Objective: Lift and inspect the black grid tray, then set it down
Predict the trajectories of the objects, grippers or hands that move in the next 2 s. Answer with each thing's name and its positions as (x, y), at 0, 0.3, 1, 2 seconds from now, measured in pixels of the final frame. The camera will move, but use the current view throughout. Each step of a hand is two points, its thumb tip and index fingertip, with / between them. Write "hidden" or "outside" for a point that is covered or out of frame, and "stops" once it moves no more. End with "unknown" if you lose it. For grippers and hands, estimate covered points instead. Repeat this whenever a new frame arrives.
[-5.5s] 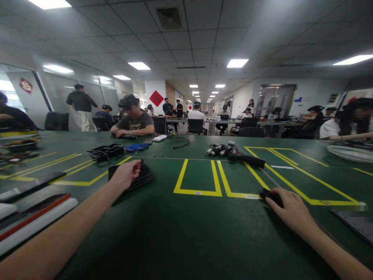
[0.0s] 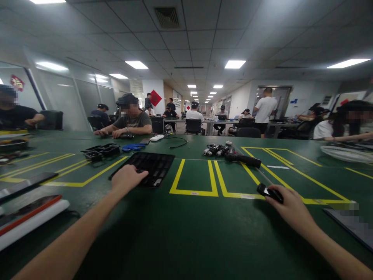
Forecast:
black grid tray: (145, 169) (139, 171) (126, 178) hidden

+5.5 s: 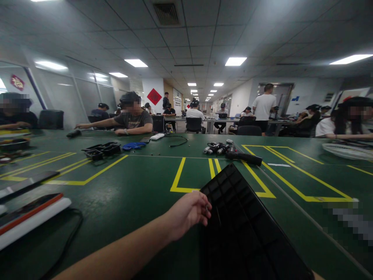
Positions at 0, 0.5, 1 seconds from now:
left hand: (208, 206)/(207, 204) (216, 229)/(212, 210) unknown

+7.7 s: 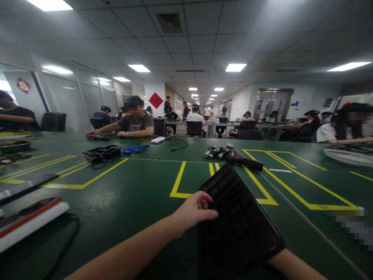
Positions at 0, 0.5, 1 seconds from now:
black grid tray: (236, 219) (185, 170) (128, 179)
small black handheld device: hidden (248, 189) (259, 195)
left hand: (215, 215)/(212, 203) (178, 174)/(171, 174) (142, 171)/(140, 171)

